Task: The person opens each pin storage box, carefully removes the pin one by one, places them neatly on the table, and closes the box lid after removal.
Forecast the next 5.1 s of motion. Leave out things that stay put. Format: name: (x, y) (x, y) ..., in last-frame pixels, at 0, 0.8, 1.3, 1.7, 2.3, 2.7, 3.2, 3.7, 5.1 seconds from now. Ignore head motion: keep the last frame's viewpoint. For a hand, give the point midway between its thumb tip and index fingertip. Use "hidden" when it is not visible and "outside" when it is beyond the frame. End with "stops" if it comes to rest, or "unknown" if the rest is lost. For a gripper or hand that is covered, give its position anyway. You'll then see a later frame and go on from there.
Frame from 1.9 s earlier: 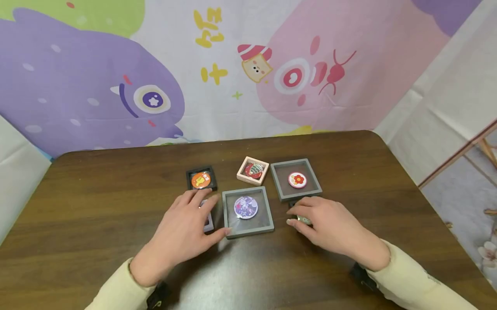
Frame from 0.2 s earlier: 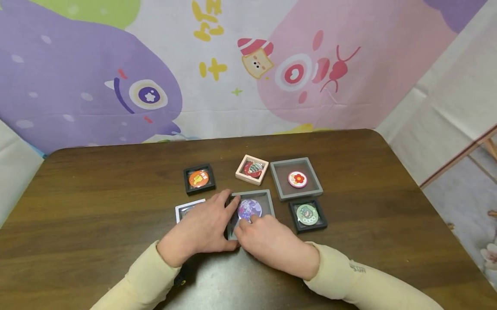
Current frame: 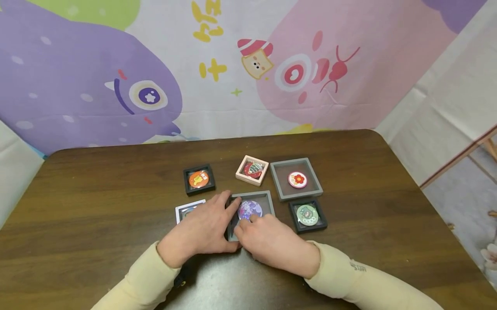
purple round pin: (250, 212) (248, 214) (251, 217) (253, 216) (251, 214) (251, 214) (250, 215) (251, 217) (242, 260)
left hand: (238, 217) (240, 219) (241, 206) (232, 197) (228, 191) (229, 190) (229, 191) (229, 190) (225, 187)
right hand: (245, 233) (252, 223) (252, 208) (255, 196) (245, 215) (243, 220) (244, 217) (243, 218) (236, 242)

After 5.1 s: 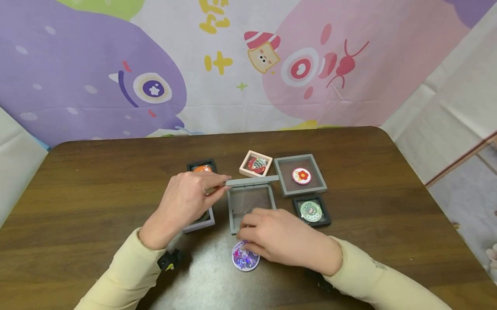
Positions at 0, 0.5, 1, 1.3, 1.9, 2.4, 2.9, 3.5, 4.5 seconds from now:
small black pin box: (311, 211) (311, 211) (311, 211) (311, 211) (311, 211) (311, 211) (311, 211) (300, 206) (261, 213)
green round pin: (311, 211) hidden hidden hidden hidden hidden (306, 210) (294, 205) (259, 211)
left hand: (229, 182) (229, 193) (228, 212) (229, 221) (232, 223) (235, 221) (236, 223) (239, 219) (257, 209)
right hand: (239, 237) (262, 193) (263, 210) (265, 214) (264, 218) (265, 215) (308, 219) (299, 217) (268, 223)

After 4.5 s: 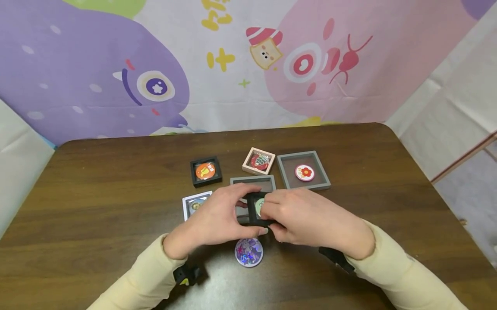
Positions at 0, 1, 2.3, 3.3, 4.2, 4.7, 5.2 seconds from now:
small black pin box: (263, 208) (271, 200) (259, 181) (255, 179) (251, 176) (254, 181) (256, 182)
green round pin: (262, 208) (270, 201) (260, 184) (272, 186) (281, 253) (280, 261) (278, 259)
left hand: (260, 205) (262, 199) (254, 186) (248, 183) (243, 181) (246, 184) (247, 185)
right hand: (271, 219) (271, 192) (259, 188) (270, 190) (275, 250) (272, 259) (270, 255)

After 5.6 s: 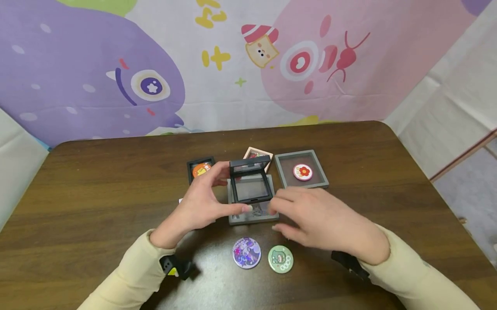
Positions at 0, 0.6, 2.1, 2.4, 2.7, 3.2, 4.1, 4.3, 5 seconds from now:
small black pin box: (251, 182) (253, 183) (258, 192) (264, 200) (280, 204) (306, 206) stops
small white pin box: (182, 202) (182, 202) (182, 202) (182, 202) (182, 202) (182, 202) (182, 202) (182, 202) (197, 210)
left hand: (243, 186) (245, 188) (250, 197) (253, 210) (258, 212) (254, 203) (250, 200) (242, 192) (204, 208)
right hand: (272, 220) (274, 176) (267, 203) (270, 209) (282, 210) (307, 209) (303, 214) stops

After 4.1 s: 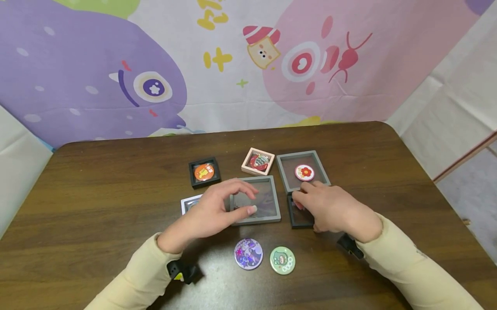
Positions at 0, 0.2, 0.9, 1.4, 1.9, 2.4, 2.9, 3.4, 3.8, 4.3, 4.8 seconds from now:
small white pin box: (195, 208) (195, 208) (199, 211) (208, 202) (249, 202) (265, 211) (265, 214) (264, 213) (268, 214) (268, 210) (269, 206)
blue-gray pin with yellow figure: (193, 206) (194, 207) (197, 209) (205, 201) (244, 201) (258, 209) (260, 212) (260, 211) (262, 210) (264, 209) (265, 205)
left hand: (252, 201) (243, 193) (206, 209) (208, 195) (243, 191) (256, 201) (257, 213) (257, 213) (259, 213) (260, 210) (263, 206)
right hand: (305, 215) (305, 216) (306, 213) (298, 205) (277, 197) (262, 219) (265, 222) (264, 221) (267, 210) (273, 199) (259, 206)

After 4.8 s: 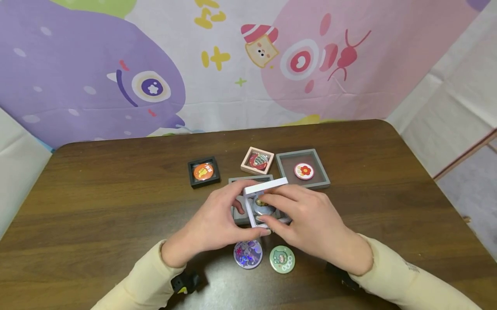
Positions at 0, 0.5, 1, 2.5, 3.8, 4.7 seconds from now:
small white pin box: (266, 205) (268, 207) (269, 208) (255, 195) (261, 202) (259, 206)
blue-gray pin with yellow figure: (264, 204) (266, 208) (268, 209) hidden (304, 247) (304, 247)
left hand: (262, 205) (264, 207) (263, 206) (247, 200) (253, 209) (254, 214)
right hand: (258, 205) (258, 208) (261, 206) (296, 252) (277, 212) (273, 218)

